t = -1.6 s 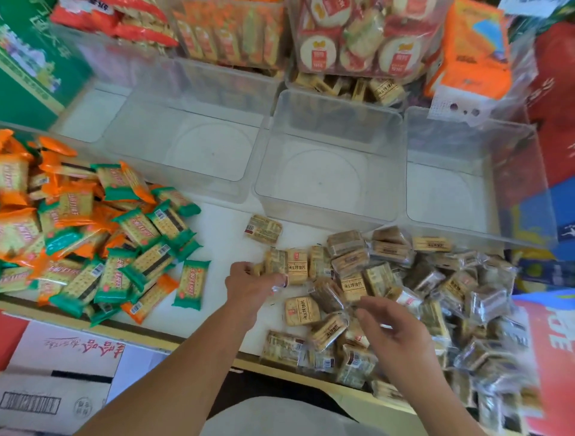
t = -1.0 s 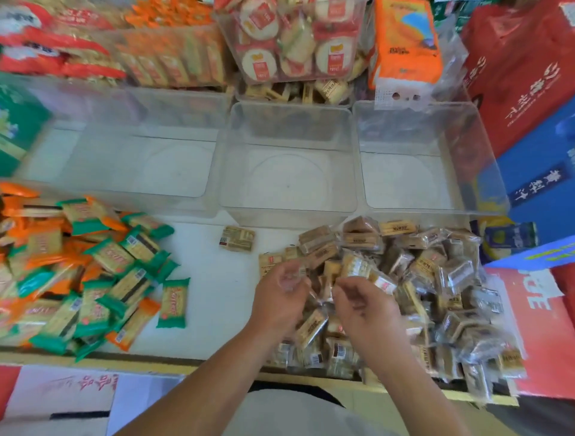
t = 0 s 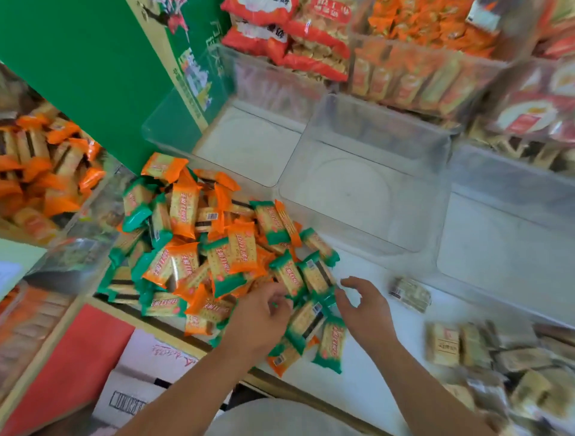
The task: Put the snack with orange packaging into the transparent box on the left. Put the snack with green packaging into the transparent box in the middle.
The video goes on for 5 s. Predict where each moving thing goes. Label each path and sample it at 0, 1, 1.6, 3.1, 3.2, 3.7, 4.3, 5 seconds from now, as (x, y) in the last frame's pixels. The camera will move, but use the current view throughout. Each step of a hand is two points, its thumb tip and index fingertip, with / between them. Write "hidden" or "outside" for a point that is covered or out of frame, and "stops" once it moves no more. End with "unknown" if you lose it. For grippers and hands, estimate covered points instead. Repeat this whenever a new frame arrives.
green snack packet: (332, 344) (332, 344) (339, 350) (332, 201) stops
orange snack packet: (242, 247) (242, 247) (242, 247) (247, 242) (247, 244) (225, 238) (245, 215) (253, 134)
orange snack packet: (287, 223) (287, 223) (287, 223) (290, 223) (290, 222) (288, 221) (271, 216) (245, 145)
left hand: (288, 298)/(288, 288) (313, 329)/(311, 317) (323, 345)/(337, 324) (247, 247)/(207, 231) (244, 248)/(207, 231) (219, 239)/(205, 238) (248, 227)/(249, 219) (203, 195)/(204, 185)
right hand: (338, 290)/(340, 280) (432, 339)/(432, 304) (338, 344)/(343, 329) (279, 237)/(284, 227) (276, 235)/(285, 224) (281, 227)/(284, 219) (272, 208)/(265, 206) (243, 151)/(244, 117)

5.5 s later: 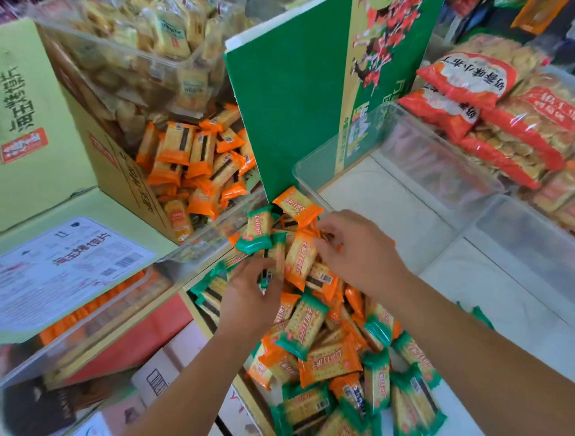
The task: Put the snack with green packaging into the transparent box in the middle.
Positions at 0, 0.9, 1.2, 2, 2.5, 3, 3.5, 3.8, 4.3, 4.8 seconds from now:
orange snack packet: (393, 226) (376, 237) (376, 237) hidden hidden hidden hidden hidden hidden hidden
orange snack packet: (385, 235) (376, 255) (376, 255) hidden hidden hidden hidden hidden hidden hidden
orange snack packet: (301, 256) (391, 325) (505, 354) (371, 235) (375, 232) stops
green snack packet: (303, 325) (340, 306) (450, 299) (466, 321) (475, 334) stops
orange snack packet: (298, 206) (298, 206) (298, 206) (298, 206) (298, 206) (347, 266) (392, 304) (387, 281) (402, 217) hidden
orange snack packet: (314, 276) (314, 276) (314, 276) (314, 276) (314, 276) (320, 270) (325, 263) (356, 280) (399, 218) (405, 202)
bunch of orange snack packets: hidden hidden hidden hidden hidden hidden hidden hidden (331, 263) (352, 281)
left hand: (279, 272)/(274, 259) (350, 324)/(337, 324) (470, 316)/(441, 321) (305, 264)/(304, 253) (304, 209)/(279, 202) (347, 262)/(336, 251) (334, 277)/(322, 252) (387, 302)/(363, 280) (369, 264)/(325, 242) (351, 265)/(333, 242)
right hand: (317, 237)/(317, 222) (412, 337)/(422, 346) (552, 369)/(560, 391) (383, 225)/(383, 222) (359, 230)/(355, 232) (354, 251)/(354, 244) (396, 290)/(405, 288) (387, 274)/(386, 273) (393, 223)/(405, 215) (407, 257)/(404, 251)

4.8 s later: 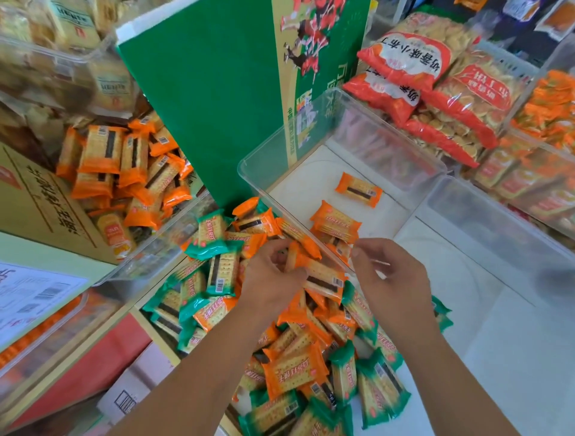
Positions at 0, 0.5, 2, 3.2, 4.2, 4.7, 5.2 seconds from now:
bunch of orange snack packets: (314, 274) (305, 279) (352, 210) stops
green snack packet: (358, 308) (358, 308) (358, 308) (368, 324) (407, 307) (407, 307) hidden
green snack packet: (385, 383) (385, 383) (385, 383) (386, 398) (470, 336) (445, 340) (445, 340)
green snack packet: (385, 344) (385, 344) (385, 344) (385, 344) (385, 344) (392, 369) (422, 303)
green snack packet: hidden hidden hidden hidden (457, 416) (441, 398) (428, 410)
left hand: (306, 262)/(287, 240) (278, 277)/(277, 250) (296, 416)/(300, 409) (383, 340)/(372, 349) (378, 359)/(393, 324) (390, 404)/(384, 367) (437, 321)/(422, 297)
right hand: (355, 251)/(352, 245) (322, 277)/(332, 240) (355, 344)/(367, 321) (381, 424)/(401, 387) (455, 345)/(474, 351) (429, 432)/(440, 416) (427, 431)/(440, 420)

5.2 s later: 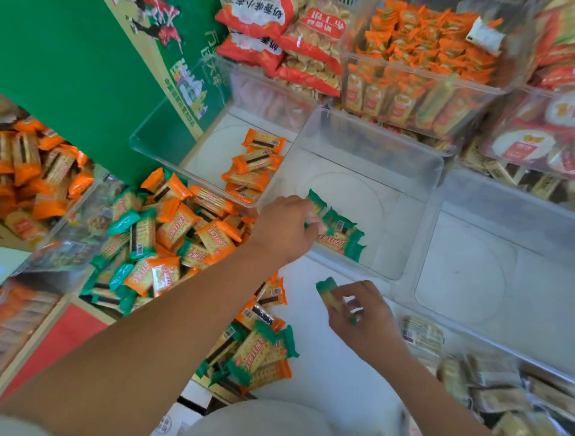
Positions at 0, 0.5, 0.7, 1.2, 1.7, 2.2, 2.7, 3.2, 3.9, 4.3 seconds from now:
green snack packet: (338, 299) (319, 218) (317, 204) (317, 204) (317, 204) (317, 204) (317, 204) hidden hidden hidden
green snack packet: hidden (221, 341) (214, 348) (220, 346) (236, 341) (200, 333) (255, 262) (295, 194) stops
pair of green snack packets: (260, 352) (260, 352) (260, 352) (276, 338) (287, 325) (298, 315) (309, 300) (364, 219) (370, 206) (370, 206)
green snack packet: hidden hidden hidden hidden hidden hidden hidden (214, 365) (206, 350) (208, 347)
left hand: (317, 222)/(308, 209) (207, 346)/(211, 332) (209, 366)/(205, 354) (215, 370)/(212, 350) (228, 352)/(214, 324) (199, 349)/(179, 331) (258, 274)/(241, 261) (292, 219)/(282, 203) (222, 362)/(198, 337) (199, 354)/(188, 334)
right hand: (330, 310)/(335, 297) (326, 234)/(328, 220) (267, 305)/(272, 285) (271, 348)/(284, 327) (278, 331)/(287, 326) (284, 297)/(308, 295) (311, 291)/(330, 276) (369, 210)/(376, 186) (258, 338)/(269, 316) (241, 326)/(252, 327)

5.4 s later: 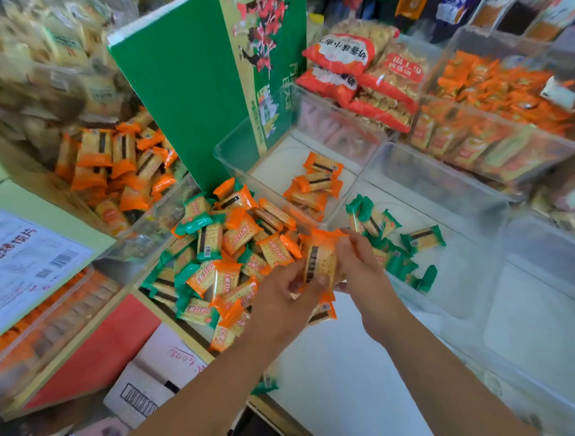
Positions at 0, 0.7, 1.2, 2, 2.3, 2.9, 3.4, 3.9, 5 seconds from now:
bunch of orange snack packets: (321, 259) (301, 186) (312, 200) stops
green snack packet: (267, 378) (267, 378) (269, 362) (258, 308) (253, 297) (272, 308) (282, 297) (280, 302) (292, 317)
green snack packet: hidden hidden hidden hidden (180, 265) (180, 265) (171, 274) (184, 291) (216, 291)
left hand: (321, 272)/(324, 267) (224, 294)/(227, 284) (228, 350)/(221, 335) (183, 285)/(151, 270) (192, 286)/(170, 263) (200, 323)/(193, 307) (167, 285)/(160, 284) (196, 298)/(188, 311) (238, 295)/(210, 276)
right hand: (339, 239)/(337, 227) (290, 192)/(295, 171) (248, 360)/(269, 352) (234, 305)/(250, 297) (228, 294)/(242, 287) (247, 310)/(262, 291) (252, 305)/(264, 281) (259, 293)/(261, 282) (280, 313)/(280, 305)

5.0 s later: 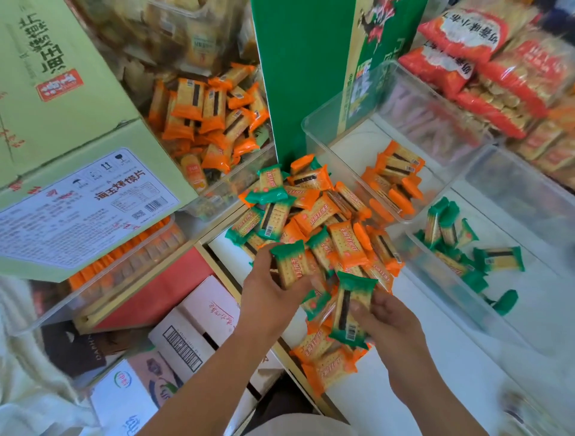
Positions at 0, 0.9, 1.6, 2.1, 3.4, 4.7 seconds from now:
green snack packet: (352, 309) (529, 264) (510, 275) stops
green snack packet: (293, 268) (487, 286) (487, 286) (487, 286) (487, 286) hidden
bunch of orange snack packets: (329, 367) (329, 367) (329, 367) (338, 357) (368, 318) (415, 229)
bunch of orange snack packets: hidden hidden (373, 319) (373, 319) (419, 330) (495, 274)
left hand: (315, 278)/(288, 252) (446, 272)/(443, 257) (301, 359)/(295, 339) (346, 379)/(325, 359) (370, 327)/(361, 326) (424, 225)/(418, 225)
right hand: (354, 305)/(354, 296) (553, 253)/(574, 246) (358, 377)/(364, 367) (364, 366)/(364, 362) (413, 324)/(413, 325) (486, 265)/(507, 242)

